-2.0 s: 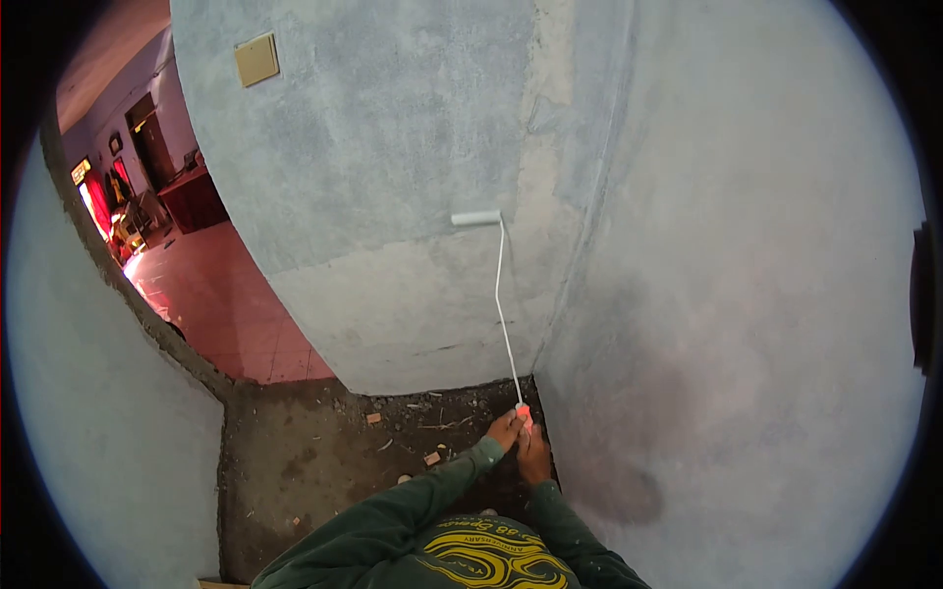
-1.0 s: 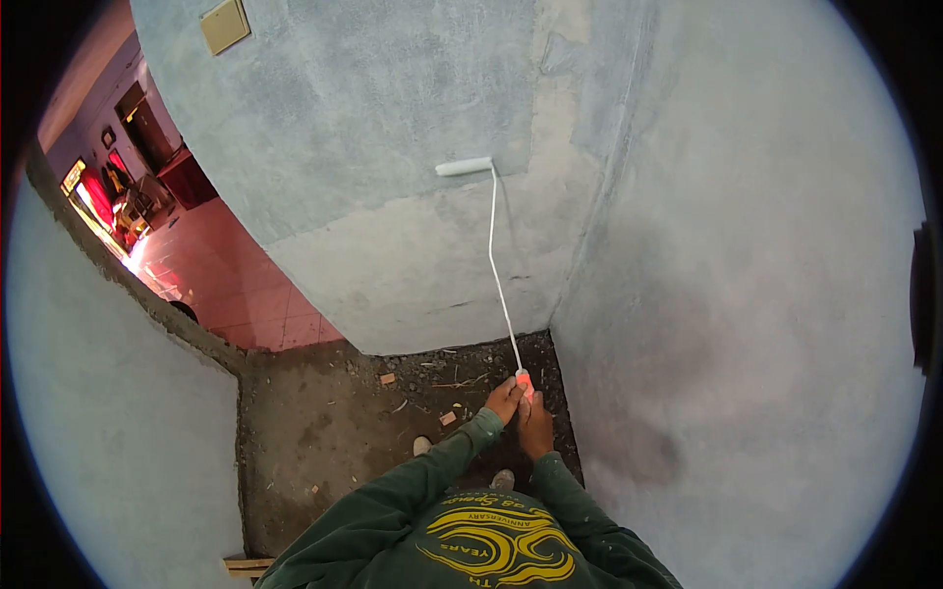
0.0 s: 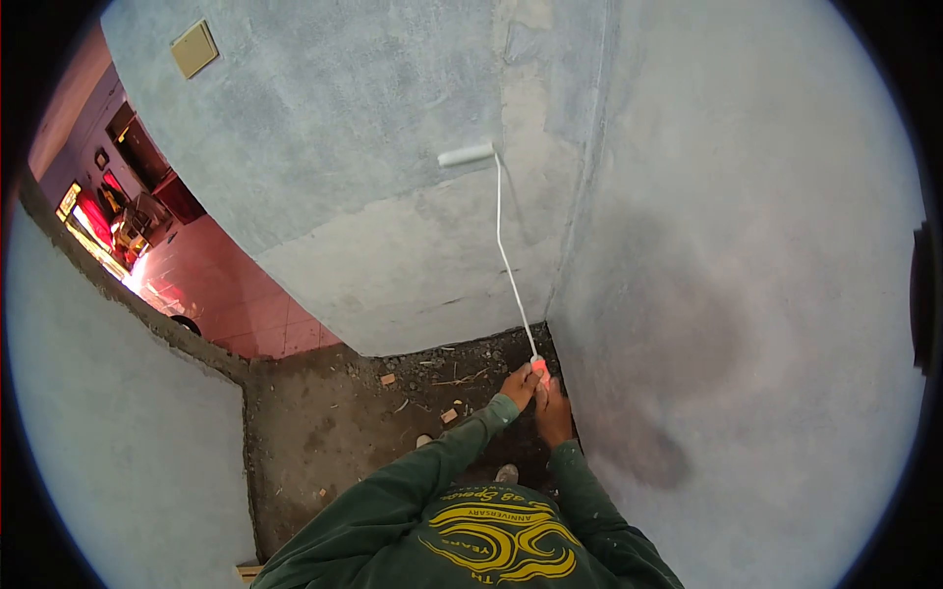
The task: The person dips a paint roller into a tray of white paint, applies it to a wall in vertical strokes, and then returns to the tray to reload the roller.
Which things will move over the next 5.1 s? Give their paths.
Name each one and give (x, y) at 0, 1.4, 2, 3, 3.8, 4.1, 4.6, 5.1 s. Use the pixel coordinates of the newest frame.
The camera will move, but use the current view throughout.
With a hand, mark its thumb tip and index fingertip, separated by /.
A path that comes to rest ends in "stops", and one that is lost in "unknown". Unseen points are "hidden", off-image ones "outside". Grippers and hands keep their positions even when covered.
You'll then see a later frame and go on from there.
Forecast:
long paint roller with orange handle: (507, 265) (479, 169) (463, 181) (463, 114) (456, 89) (470, 174) (482, 256) (505, 293)
left hand: (540, 370)/(538, 376) (524, 323)/(528, 323) (503, 320)/(505, 324) (509, 284)/(510, 287) (508, 242)/(508, 252) (515, 317)/(516, 319) (522, 371)/(520, 377) (536, 423)/(538, 413)
right hand: (541, 387)/(547, 388) (530, 349)/(534, 345) (506, 345)/(514, 342) (514, 317)/(520, 314) (513, 278)/(519, 277) (516, 345)/(524, 344) (523, 393)/(528, 390) (542, 433)/(544, 433)

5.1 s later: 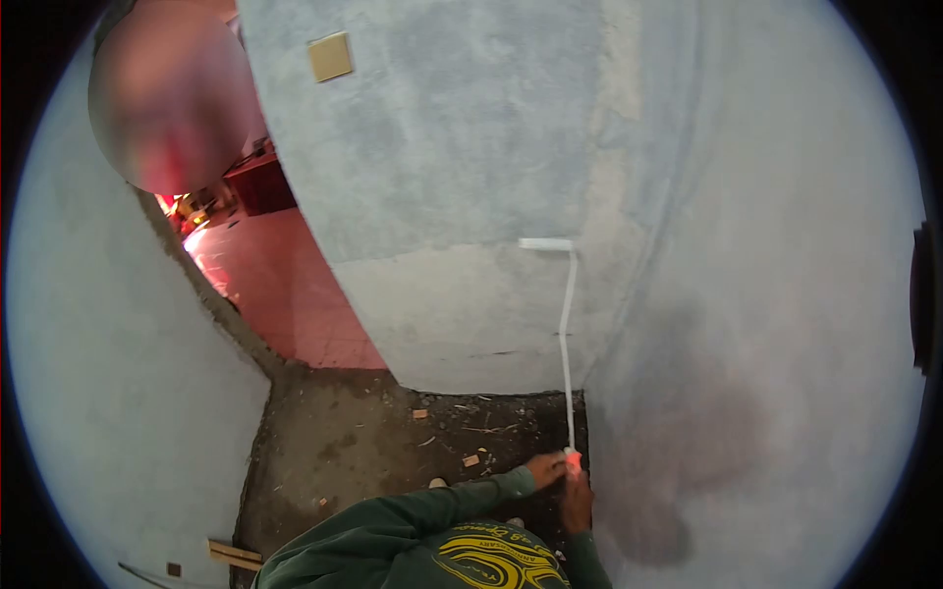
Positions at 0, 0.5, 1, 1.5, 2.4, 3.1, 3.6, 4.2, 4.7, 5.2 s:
long paint roller with orange handle: (564, 348) (576, 414) (529, 485) (525, 545) outside outside outside outside stops
left hand: (568, 468)/(571, 460) (464, 466)/(465, 461) (317, 490)/(315, 484) (370, 432)/(366, 435) (358, 498)/(355, 490) (342, 506)/(337, 504) outside outside outside outside
right hand: (573, 475)/(574, 478) (536, 505)/(531, 509) (478, 550)/(469, 554) (439, 586)/(430, 586) outside outside outside outside outside outside

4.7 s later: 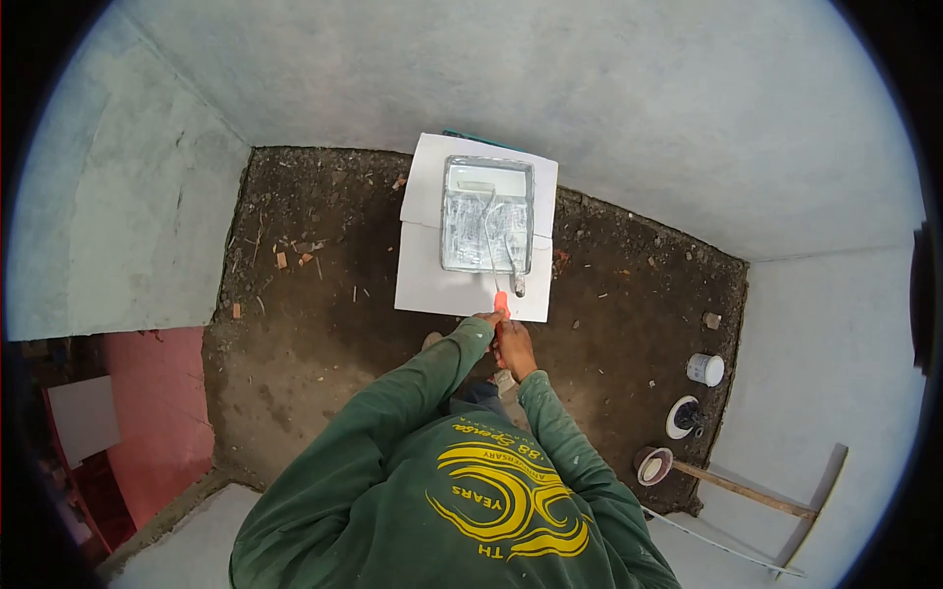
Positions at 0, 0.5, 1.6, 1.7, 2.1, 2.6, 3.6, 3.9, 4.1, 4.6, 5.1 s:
long paint roller with orange handle: (489, 247) (485, 256) (489, 276) (488, 282) (481, 274) (477, 285) (490, 271) (490, 261) (490, 268) (495, 261) (496, 258)
left hand: (504, 308)/(503, 325) (499, 320)/(502, 331) (501, 359)/(502, 365) (502, 370)/(502, 373) (498, 351)/(499, 359) (497, 369)/(494, 380) (502, 354)/(502, 356) (503, 338)/(504, 344) (503, 348)/(502, 354) (507, 337)/(506, 346) (510, 334)/(511, 343)
right hand: (505, 317)/(497, 331) (503, 329)/(496, 344) (505, 366)/(496, 374) (506, 373)/(496, 382) (497, 353)/(490, 366) (502, 372)/(492, 383) (506, 356)/(501, 364) (506, 342)/(501, 351) (505, 352)/(501, 363) (514, 342)/(504, 356) (509, 339)/(509, 346)

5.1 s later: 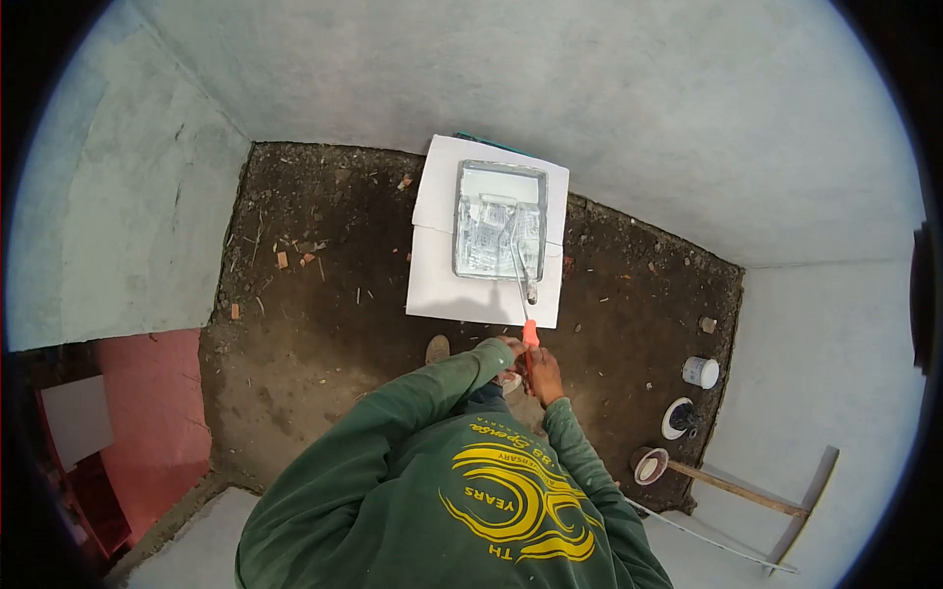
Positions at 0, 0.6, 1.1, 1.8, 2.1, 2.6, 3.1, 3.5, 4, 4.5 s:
long paint roller with orange handle: (517, 268) (507, 282) (511, 261) (515, 290) (516, 275) (511, 286) (510, 265) (516, 296) (516, 275) (515, 320)
left hand: (529, 344)/(528, 352) (521, 359)/(518, 366) (524, 329)/(522, 335) (529, 369)/(525, 375) (529, 349)/(526, 354) (527, 366)/(526, 375) (526, 336)/(524, 341) (526, 373)/(525, 377) (534, 358)/(530, 360) (462, 368)/(465, 371)
right hand: (530, 349)/(528, 356) (526, 361)/(520, 372) (531, 330)/(522, 346) (533, 368)/(526, 381) (538, 351)/(527, 366) (529, 371)/(526, 379) (529, 338)/(523, 352) (535, 376)/(526, 388) (535, 355)/(527, 361) (531, 396)/(524, 418)

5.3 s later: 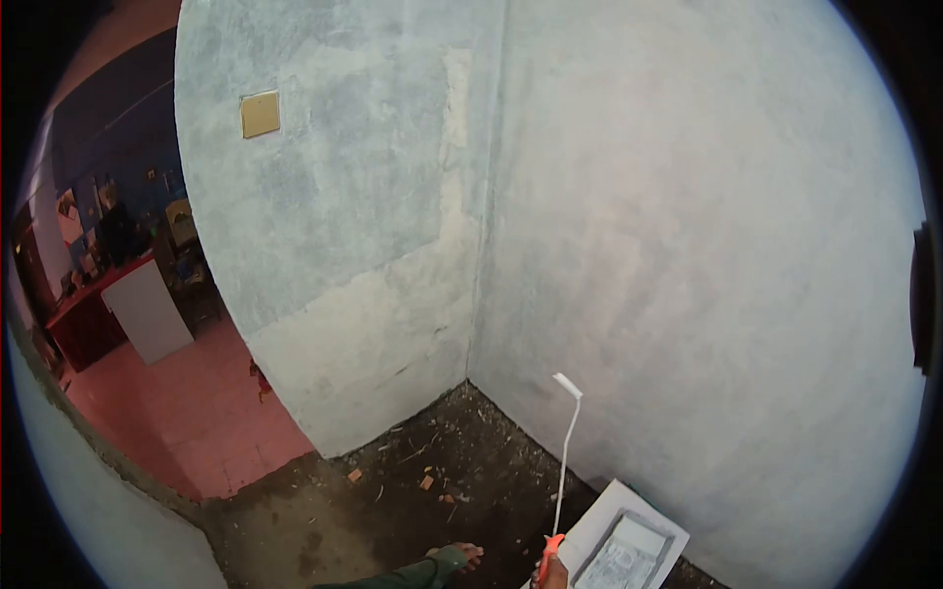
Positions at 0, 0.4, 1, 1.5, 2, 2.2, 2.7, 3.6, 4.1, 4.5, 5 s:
long paint roller with orange handle: (564, 464) (516, 348) (506, 216) (498, 165) (499, 114) (500, 104) (494, 107) (487, 114) (481, 135) (477, 154) (473, 184)
left hand: (481, 549)/(482, 557) (437, 475)/(442, 484) (457, 385)/(462, 393) (485, 293)/(493, 294) (520, 191)/(523, 197) (525, 181)/(527, 190) (520, 178)/(520, 188) (511, 187)/(512, 196) (511, 210)/(512, 218) (512, 230)/(514, 238) (512, 258)/(514, 263)
right hand: (563, 547)/(544, 568) (536, 450)/(520, 466) (534, 321)/(524, 333) (527, 267)/(516, 278) (532, 202)/(521, 209) (537, 189)/(523, 189) (535, 184)/(519, 187) (527, 191)/(515, 195) (524, 213)/(513, 219) (524, 234)/(513, 239) (523, 260)/(514, 265)

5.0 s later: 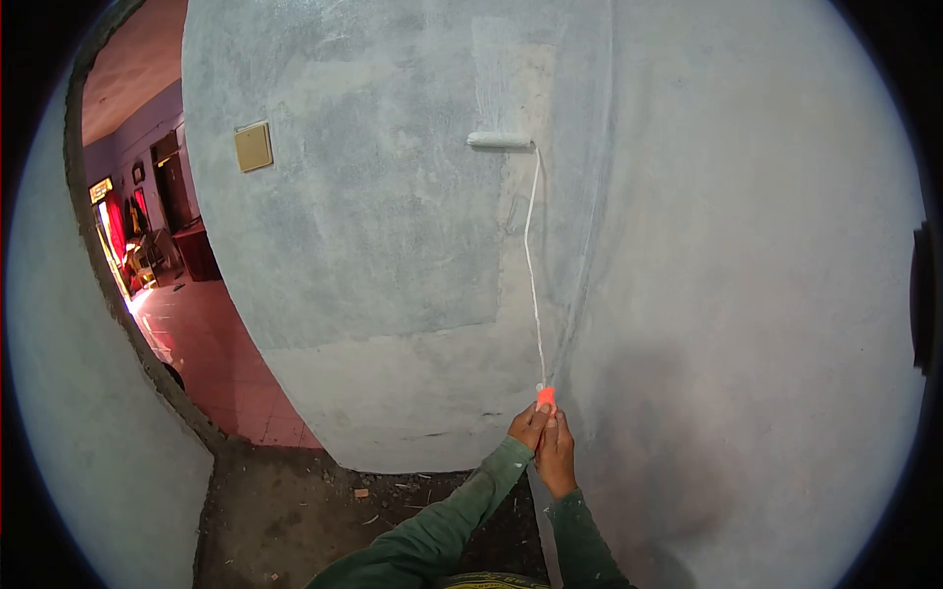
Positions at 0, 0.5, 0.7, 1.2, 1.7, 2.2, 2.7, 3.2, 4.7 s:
long paint roller with orange handle: (530, 268) (526, 303) (526, 313) (523, 344) (520, 365) (517, 391) (516, 415) (513, 411) (516, 398)
left hand: (546, 404)/(554, 408) (540, 433)/(547, 434) (541, 442)/(547, 442) (538, 461)/(545, 465) (537, 478)/(543, 480) (535, 496)/(540, 500) (538, 519)/(541, 520) (535, 511)/(538, 513) (539, 502)/(543, 505)
right hand: (553, 418)/(546, 413) (546, 445)/(540, 442) (547, 451)/(541, 448) (543, 475)/(540, 469) (541, 488)/(537, 483) (541, 503)/(536, 497) (544, 525)/(540, 527) (541, 516)/(537, 513) (548, 507)/(545, 503)

